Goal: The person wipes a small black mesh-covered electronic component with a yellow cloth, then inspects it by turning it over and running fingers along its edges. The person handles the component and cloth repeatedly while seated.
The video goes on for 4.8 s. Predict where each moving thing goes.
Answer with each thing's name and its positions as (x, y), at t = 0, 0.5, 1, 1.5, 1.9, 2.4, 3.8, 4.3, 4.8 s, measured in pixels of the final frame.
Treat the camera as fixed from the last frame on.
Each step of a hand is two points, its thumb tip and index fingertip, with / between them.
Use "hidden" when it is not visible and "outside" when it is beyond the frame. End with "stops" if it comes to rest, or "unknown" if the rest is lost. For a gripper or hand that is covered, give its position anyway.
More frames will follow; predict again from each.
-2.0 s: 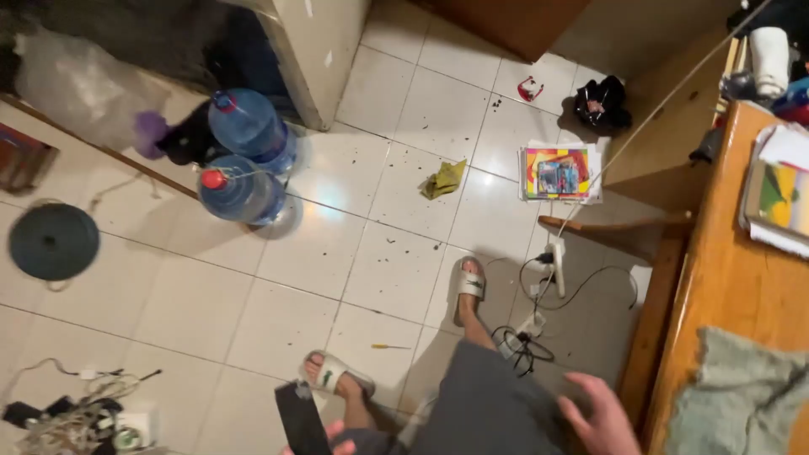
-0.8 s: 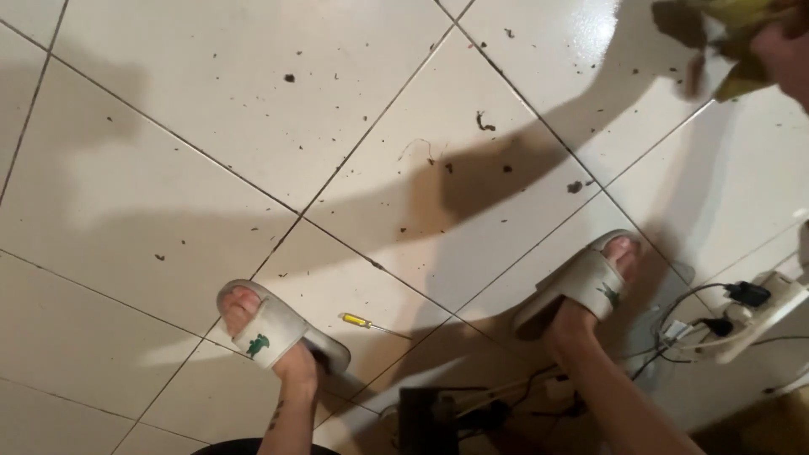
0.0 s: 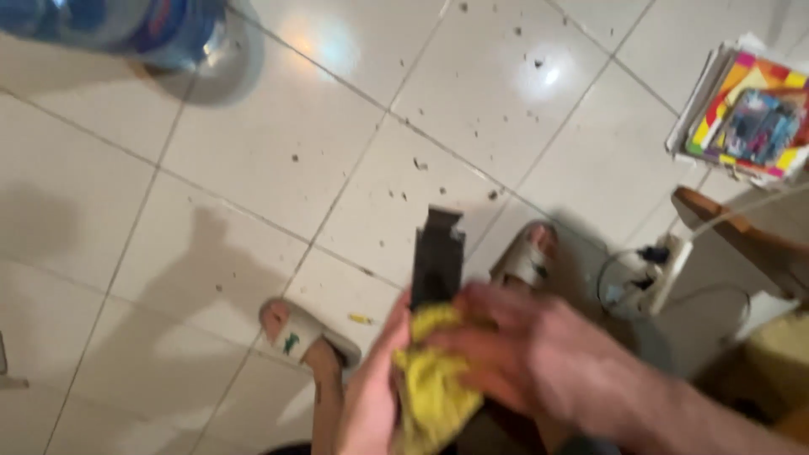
yellow cloth: (435, 377) (456, 420) (478, 411) outside (695, 303) (606, 355) outside (619, 402) (563, 373)
black rectangular mesh panel: (437, 288) (445, 300) (426, 328) (429, 335) (412, 329) (465, 377) (415, 357) (462, 354) (398, 392)
torn black foam strip: (440, 259) (453, 273) (428, 328) (443, 343) (437, 345) (475, 370) (566, 362) (543, 413) (480, 448)
left hand: (406, 317)/(429, 285) (419, 303)/(418, 279) (416, 323)/(427, 291) (431, 335)/(450, 318) (402, 340)/(428, 336) (496, 393)/(466, 340) (478, 384)/(467, 364) (536, 401)/(515, 383) (465, 439)/(454, 421)
right hand: (448, 377)/(422, 343) (473, 410)/(435, 393) (531, 380)/(458, 379) (540, 449)/(479, 438) (699, 309)/(671, 256) (593, 369)/(605, 282) (696, 427)/(631, 375) (625, 389)/(609, 328) (574, 378)/(540, 363)

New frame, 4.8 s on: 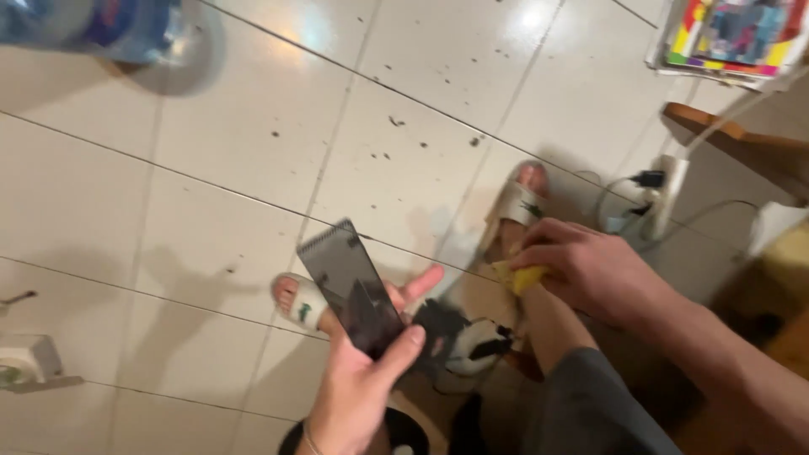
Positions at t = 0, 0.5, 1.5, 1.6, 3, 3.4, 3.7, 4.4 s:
yellow cloth: (525, 274) (502, 307) (491, 366) (492, 372) (434, 335) (467, 365) (452, 353) (444, 343)
black rectangular mesh panel: (358, 297) (320, 311) (325, 323) (319, 295) (283, 288) (272, 337) (259, 342) (277, 346)
torn black foam strip: (436, 335) (437, 351) (421, 302) (411, 326) (395, 286) (361, 303) (338, 326) (335, 340)
left hand: (423, 331)/(410, 315) (408, 346)/(387, 324) (408, 346)/(380, 331) (402, 339)/(367, 323) (381, 302)/(355, 301) (302, 327)/(295, 298) (357, 321)/(299, 290) (377, 330)/(341, 311)
right hand: (544, 283)/(511, 275) (511, 324)/(479, 292) (497, 352)/(442, 324) (499, 368)/(442, 356) (438, 327)/(424, 303) (453, 322)/(436, 309) (447, 325)/(432, 303) (468, 329)/(423, 291)

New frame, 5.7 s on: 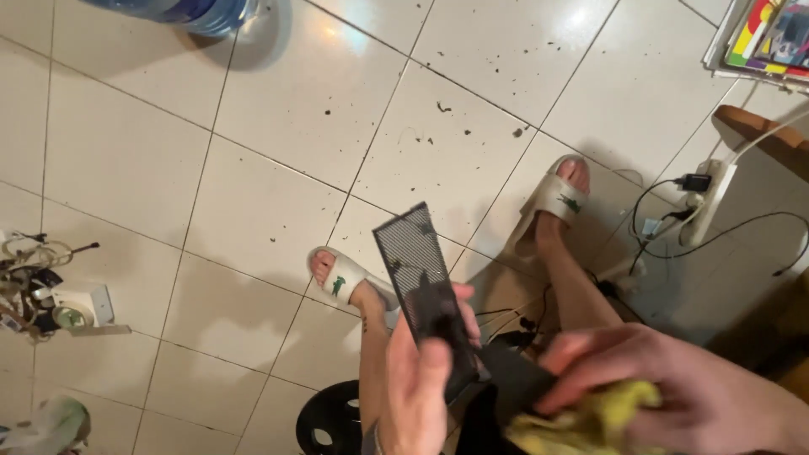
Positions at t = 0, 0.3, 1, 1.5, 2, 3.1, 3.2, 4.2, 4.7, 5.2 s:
yellow cloth: (588, 421) (713, 401) (641, 330) (611, 233) (601, 328) (499, 316) (544, 305) (611, 263) (605, 361) (559, 348)
black rectangular mesh panel: (425, 291) (450, 301) (425, 285) (449, 251) (495, 266) (465, 270) (453, 273) (487, 240) (548, 306) (452, 273)
torn black foam strip: (503, 377) (567, 317) (612, 216) (445, 243) (514, 263) (424, 272) (420, 272) (491, 246) (530, 290) (454, 289)
left hand: (434, 341)/(468, 299) (427, 324)/(442, 305) (439, 284)/(468, 284) (450, 253)/(475, 230) (495, 285)/(524, 266) (460, 300)/(461, 267) (450, 291)/(450, 262) (472, 240)/(472, 281) (543, 294)/(535, 308) (439, 261)/(457, 290)
right hand: (615, 423)/(546, 425) (675, 404)/(627, 365) (658, 307)/(619, 266) (596, 235)/(589, 174) (609, 330)/(555, 315) (516, 319)/(474, 285) (544, 304)/(499, 267) (616, 257)/(590, 228) (585, 271)/(570, 253) (560, 351)/(526, 319)

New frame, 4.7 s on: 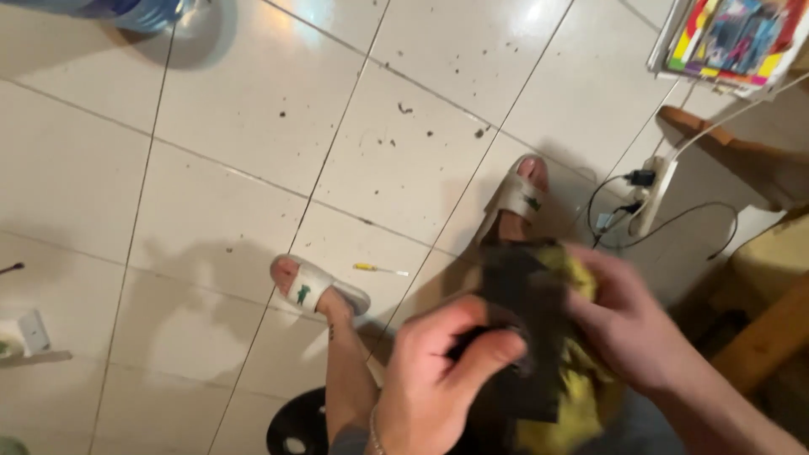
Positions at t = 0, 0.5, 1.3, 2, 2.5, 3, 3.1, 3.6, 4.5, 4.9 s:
yellow cloth: (575, 373) (534, 372) (468, 421) (614, 253) (677, 213) (661, 222) stops
black rectangular mesh panel: (522, 331) (427, 301) (375, 304) hidden hidden outside hidden hidden hidden hidden
torn black foam strip: (506, 322) (430, 318) (386, 334) hidden hidden hidden hidden hidden hidden hidden
left hand: (519, 329)/(511, 338) (414, 290)/(433, 317) (378, 295)/(398, 312) (355, 291)/(330, 277) (339, 281)/(332, 270) outside unknown
right hand: (556, 291)/(541, 271) (538, 389)/(503, 352) (519, 405)/(480, 372) (629, 243)/(637, 226) (706, 202)/(730, 174) unknown

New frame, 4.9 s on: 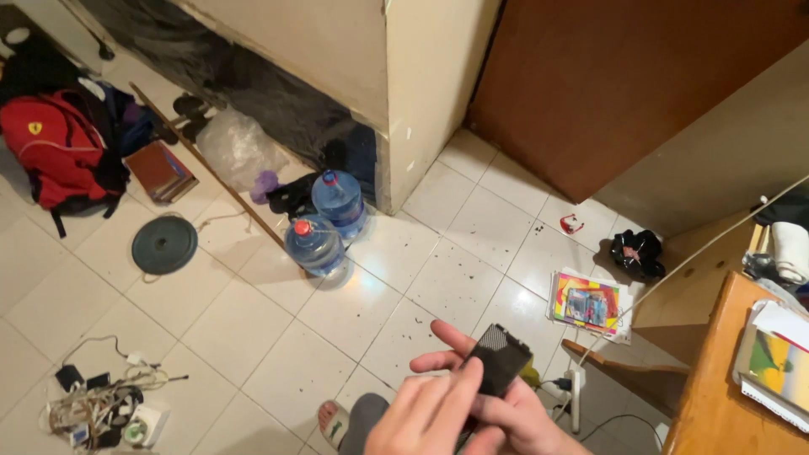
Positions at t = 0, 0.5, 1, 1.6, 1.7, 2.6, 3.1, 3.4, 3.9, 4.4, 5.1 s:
black rectangular mesh panel: (487, 375) (480, 389) (451, 398) (462, 399) (462, 399) (469, 420) (470, 431) (468, 433) (476, 441) stops
torn black foam strip: (490, 377) (477, 394) (452, 395) (464, 396) (464, 396) (470, 420) (471, 432) (469, 434) (479, 438) stops
left hand: (478, 405)/(477, 366) (437, 424)/(420, 353) (446, 423)/(434, 371) (447, 418)/(445, 375) (447, 422)/(447, 378) (445, 445)/(449, 405) (436, 451)/(444, 424) outside/(449, 435) outside/(458, 427) outside/(461, 430) outside/(460, 430)
right hand: (468, 396)/(439, 331) (483, 364)/(443, 331) (462, 365)/(465, 344) (474, 373)/(466, 340) (472, 376)/(464, 341) (481, 374)/(473, 371) (490, 387)/(477, 376) (490, 404)/(475, 384) (469, 433)/(472, 415) (467, 448)/(472, 425) (465, 437)/(472, 425)

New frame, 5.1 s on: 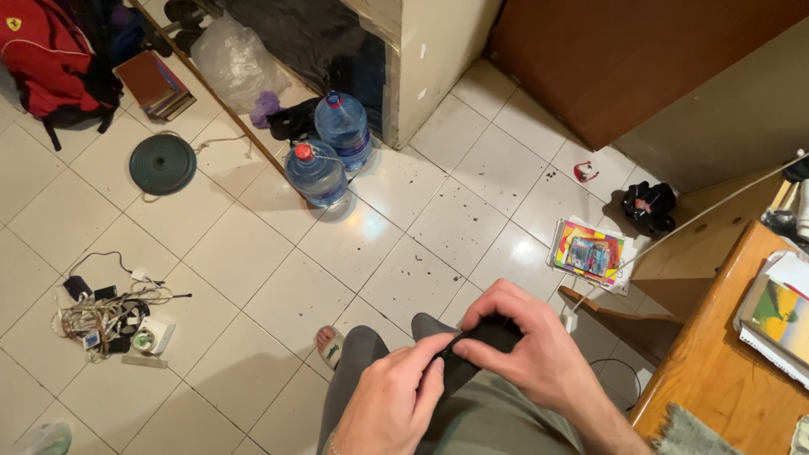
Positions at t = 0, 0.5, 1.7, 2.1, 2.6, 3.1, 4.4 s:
black rectangular mesh panel: (470, 350) (465, 355) (455, 345) (452, 346) (450, 354) (449, 350) (443, 351)
torn black foam strip: (474, 348) (467, 356) (455, 343) (452, 345) (450, 353) (449, 349) (443, 349)
left hand: (437, 363)/(454, 338) (435, 363)/(453, 336) (421, 351)/(426, 339) (420, 359)/(425, 342) (406, 375)/(427, 340) (412, 363)/(429, 339) (414, 358)/(439, 333)
right hand: (459, 343)/(467, 333) (492, 327)/(464, 314) (476, 336)/(465, 316) (474, 341)/(461, 320) (484, 347)/(464, 329) (471, 345)/(471, 328) (441, 359)/(459, 335)

